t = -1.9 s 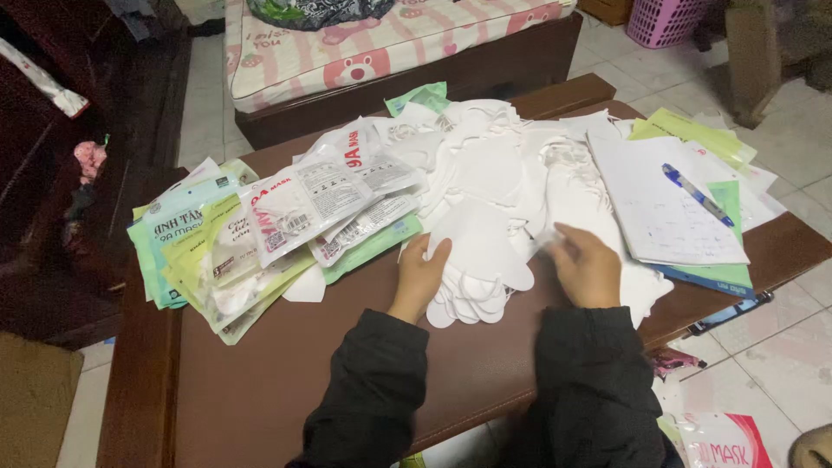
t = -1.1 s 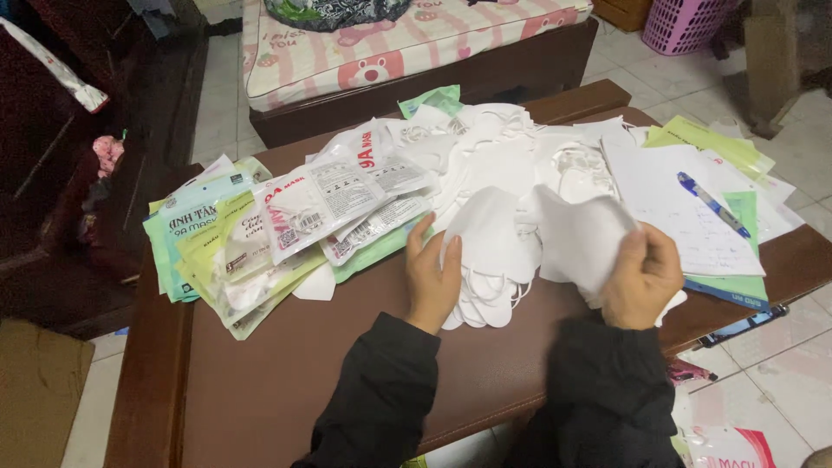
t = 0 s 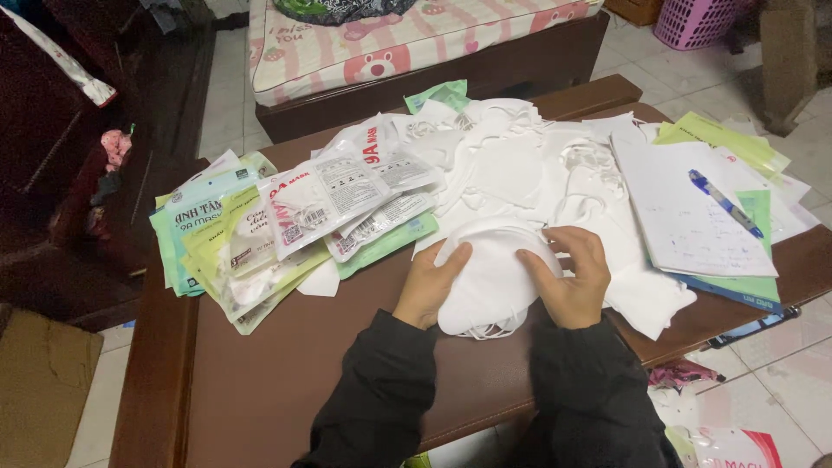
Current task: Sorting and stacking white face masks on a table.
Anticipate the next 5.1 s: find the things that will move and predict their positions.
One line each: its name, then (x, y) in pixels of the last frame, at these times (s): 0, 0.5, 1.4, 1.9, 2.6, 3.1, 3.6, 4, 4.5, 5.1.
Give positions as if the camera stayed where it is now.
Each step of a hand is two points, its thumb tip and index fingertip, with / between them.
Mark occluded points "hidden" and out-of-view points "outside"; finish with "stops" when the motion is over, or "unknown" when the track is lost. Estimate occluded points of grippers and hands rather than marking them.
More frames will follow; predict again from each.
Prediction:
stack of white face masks: (486, 283) (484, 279) (483, 288) (436, 255) (444, 259) (444, 261) (445, 263) (444, 262) (456, 272) (451, 267)
white face mask: hidden hidden hidden (505, 248) (537, 246) (519, 249) (517, 253) (514, 240) (458, 254) (452, 249)
white face mask: hidden hidden hidden hidden hidden hidden hidden hidden (531, 254) (550, 246)
left hand: (474, 242)/(474, 243) (469, 239)/(470, 241) (480, 262)/(446, 207) (412, 237)/(415, 221) (425, 243)/(427, 227) (422, 245)/(425, 230) (426, 247)/(429, 231) (430, 235)/(430, 228) (442, 250)/(411, 201) (432, 250)/(441, 235)
right hand: (523, 251)/(546, 232) (518, 255)/(530, 246) (520, 252)/(533, 233) (491, 267)/(527, 232) (576, 245)/(583, 230) (532, 250)/(551, 226) (535, 250)/(546, 242) (544, 237)/(551, 232) (534, 257)/(565, 230) (587, 229)/(595, 225)

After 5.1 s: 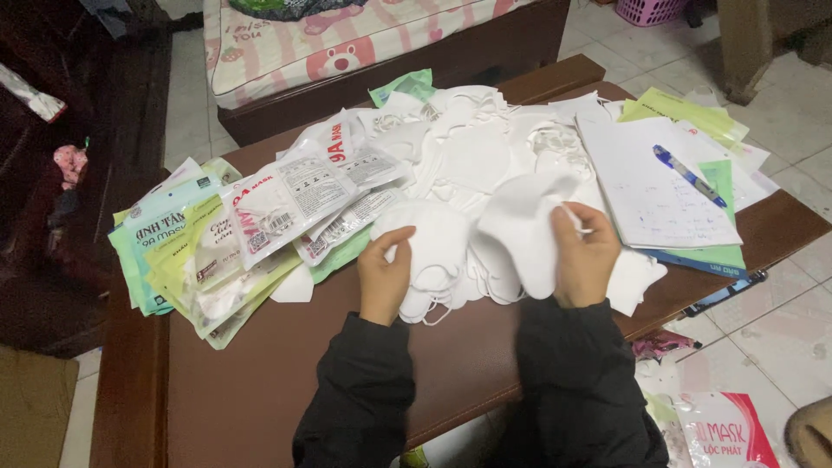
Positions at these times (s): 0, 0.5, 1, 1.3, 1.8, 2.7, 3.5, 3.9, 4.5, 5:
stack of white face masks: (426, 260) (445, 265) (438, 260) (436, 261) (436, 260) (443, 265) (435, 263) (442, 267) (435, 262) (447, 268)
white face mask: (523, 231) (455, 254) (447, 250) (445, 250) hidden hidden hidden hidden hidden hidden
white face mask: hidden hidden (502, 238) (501, 238) (485, 219) (445, 250) (432, 245) hidden hidden hidden
white face mask: hidden hidden hidden hidden hidden (508, 249) (508, 244) (448, 261) (437, 258) hidden
white face mask: hidden hidden hidden hidden hidden hidden hidden (507, 246) (507, 234) (472, 252)
left hand: (406, 244)/(414, 229) (428, 246)/(413, 219) (413, 243)/(420, 227) (414, 245)/(420, 230) (418, 235)/(416, 225) (423, 248)/(432, 234) (421, 237)/(422, 227) (429, 236)/(429, 230) (416, 227)/(419, 231) (418, 227)/(428, 234)
right hand: (557, 211)/(565, 207) (490, 231)/(497, 221) (510, 246)/(525, 223) (513, 243)/(529, 220) (511, 199)/(526, 181) (517, 230)/(527, 215) (528, 211)/(555, 186) (520, 214)/(539, 190) (545, 208)/(551, 208) (512, 217)/(518, 211)

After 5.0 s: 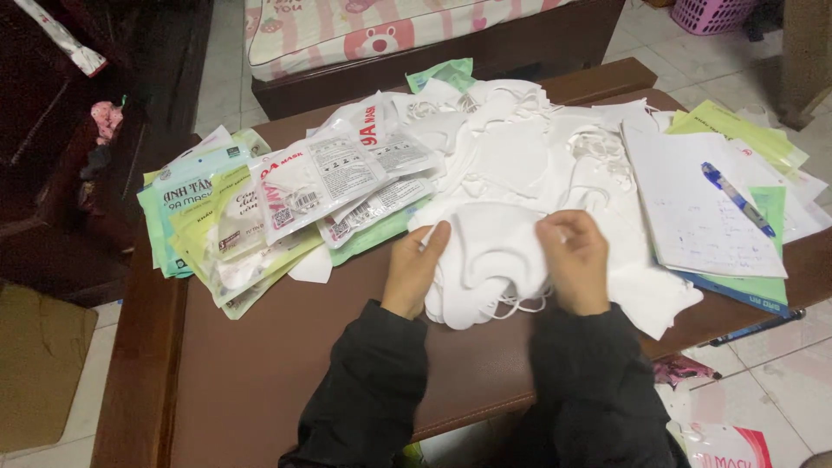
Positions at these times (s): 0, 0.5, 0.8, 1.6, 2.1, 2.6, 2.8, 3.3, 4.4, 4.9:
stack of white face masks: (471, 266) (463, 258) (461, 257) (471, 272) (460, 259) (480, 278) (480, 280) (440, 252) (465, 265) (463, 260)
white face mask: (498, 252) (469, 238) (466, 238) hidden hidden hidden hidden hidden hidden hidden
white face mask: hidden (531, 253) (531, 252) (496, 257) (465, 242) hidden hidden hidden hidden hidden
white face mask: hidden hidden hidden hidden (553, 233) (495, 268) (484, 271) (440, 241) hidden hidden
white face mask: hidden hidden hidden hidden hidden hidden hidden (510, 261) (478, 247) (471, 240)
white face mask: hidden hidden hidden hidden hidden hidden hidden hidden (577, 232) (553, 247)
left hand: (446, 221)/(455, 229) (432, 231)/(425, 202) (432, 233)/(437, 218) (456, 240)/(452, 231) (430, 229)/(428, 219) (458, 237)/(459, 232) (478, 256)/(460, 206) (414, 226)/(416, 212) (454, 235)/(453, 230) (446, 232)/(447, 226)
right hand: (544, 222)/(551, 215) (531, 257)/(557, 228) (554, 237)/(559, 233) (540, 224)/(546, 219) (593, 214)/(595, 208) (525, 236)/(532, 229) (503, 239)/(514, 224) (504, 256)/(506, 242) (564, 260)/(552, 232) (575, 225)/(576, 217)

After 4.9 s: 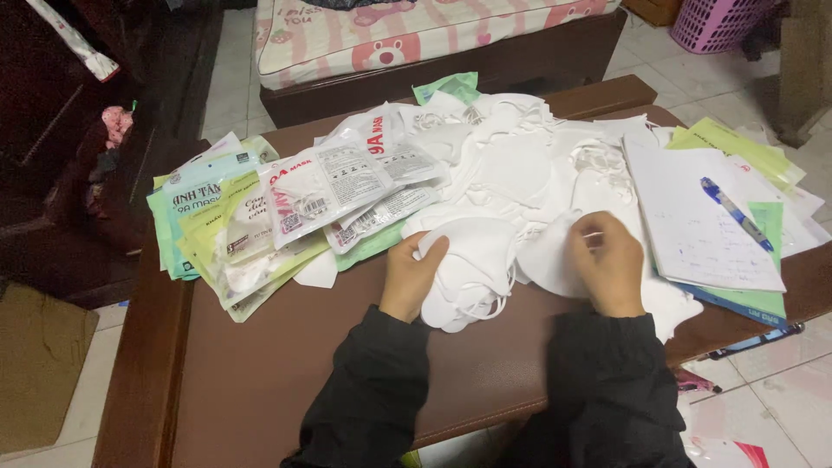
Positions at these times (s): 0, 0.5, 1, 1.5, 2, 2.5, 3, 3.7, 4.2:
stack of white face masks: (465, 266) (456, 266) (453, 263) (474, 275) (472, 270) (471, 272) (483, 287) (461, 263) (465, 268)
white face mask: (554, 256) (529, 277) (585, 212) (484, 260) (479, 255) hidden hidden hidden hidden
white face mask: hidden hidden hidden (603, 228) (594, 234) (542, 304) (492, 274) (461, 250) (466, 253)
white face mask: hidden hidden hidden hidden hidden hidden hidden (565, 230) (549, 245)
left hand: (450, 239)/(451, 234) (438, 234)/(439, 229) (431, 235)/(433, 229) (464, 243)/(463, 241) (461, 242)/(460, 238) (456, 239)/(456, 236) (481, 257)/(472, 256) (442, 237)/(443, 226) (456, 238)/(450, 235)
right hand: (575, 235)/(577, 227) (516, 266)/(533, 233) (610, 220)/(615, 214) (553, 261)/(556, 226) (601, 247)/(595, 232) (557, 288)/(541, 287) (527, 226)/(532, 217) (596, 244)/(589, 237) (571, 253)/(596, 233)

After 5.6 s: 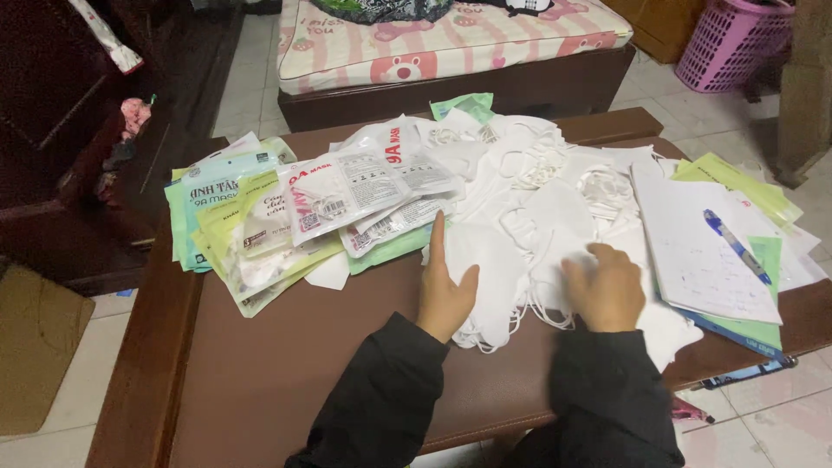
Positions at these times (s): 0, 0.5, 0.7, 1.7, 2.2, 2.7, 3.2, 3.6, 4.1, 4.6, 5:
stack of white face masks: (484, 289) (480, 289) (480, 290) (475, 294) (484, 291) (483, 293) (482, 293) (482, 293) (490, 301) (472, 274) (475, 272)
white face mask: (562, 270) (560, 274) (561, 275) (527, 284) (488, 275) (488, 278) hidden hidden hidden hidden hidden
white face mask: hidden hidden hidden hidden (561, 268) (561, 268) (564, 273) (589, 262) (499, 287) (470, 255) (471, 253)
left hand: (472, 268)/(436, 210) (465, 266)/(482, 259) (466, 267)/(480, 259) (466, 244)/(473, 251) (463, 263)/(448, 221) (466, 268)/(479, 261) (464, 269)/(479, 260) (460, 266)/(474, 259) (482, 270)/(480, 261) (436, 243)/(434, 229) (437, 244)/(437, 231)
right hand: (569, 263)/(592, 250) (578, 277)/(589, 266) (582, 277)/(597, 263) (553, 259)/(557, 250) (558, 281)/(596, 254) (561, 277)/(595, 255) (584, 270)/(624, 230) (645, 246)/(648, 239) (536, 251)/(532, 241) (540, 258)/(555, 254) (526, 270)/(539, 255)

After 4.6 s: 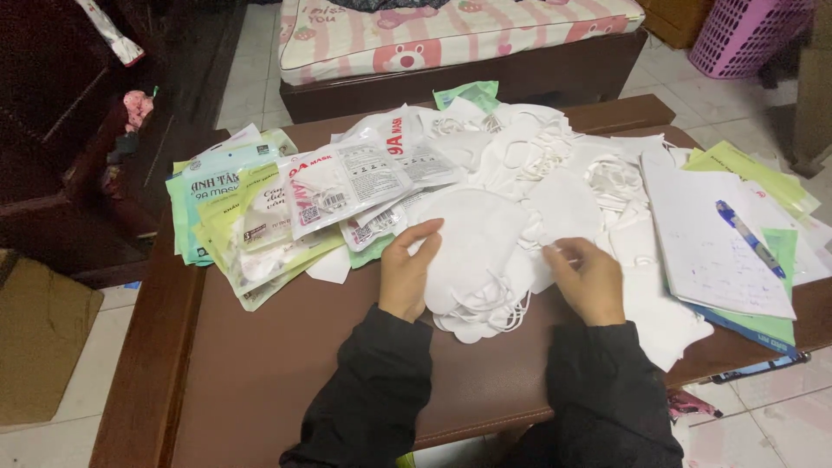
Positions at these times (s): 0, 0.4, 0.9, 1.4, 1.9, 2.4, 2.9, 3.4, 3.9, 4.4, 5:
stack of white face masks: (473, 266) (476, 264) (469, 265) (488, 283) (483, 277) (478, 278) (489, 287) (487, 285) (480, 270) (472, 269) (465, 269)
white face mask: hidden (544, 257) (571, 229) (498, 277) (485, 270) hidden hidden hidden hidden hidden hidden
white face mask: hidden hidden hidden hidden (545, 256) (568, 238) (504, 264) (494, 265) hidden hidden hidden
white face mask: hidden hidden hidden hidden hidden hidden hidden (575, 251) (490, 253) (475, 253) hidden
left hand: (436, 235)/(435, 220) (438, 236)/(437, 223) (436, 238)/(445, 228) (467, 246)/(466, 242) (452, 247)/(462, 235) (450, 244)/(460, 236) (465, 240)/(471, 245) (453, 242)/(461, 254) (451, 244)/(425, 198) (435, 247)/(433, 239) (432, 241)/(444, 239)
right hand: (543, 250)/(559, 246) (528, 263)/(543, 247) (637, 230)/(635, 226) (556, 237)/(563, 229) (569, 245)/(571, 242) (611, 232)/(621, 222) (551, 240)/(550, 235) (622, 233)/(625, 227) (556, 235)/(556, 232) (517, 273)/(540, 227) (642, 230)/(641, 235)

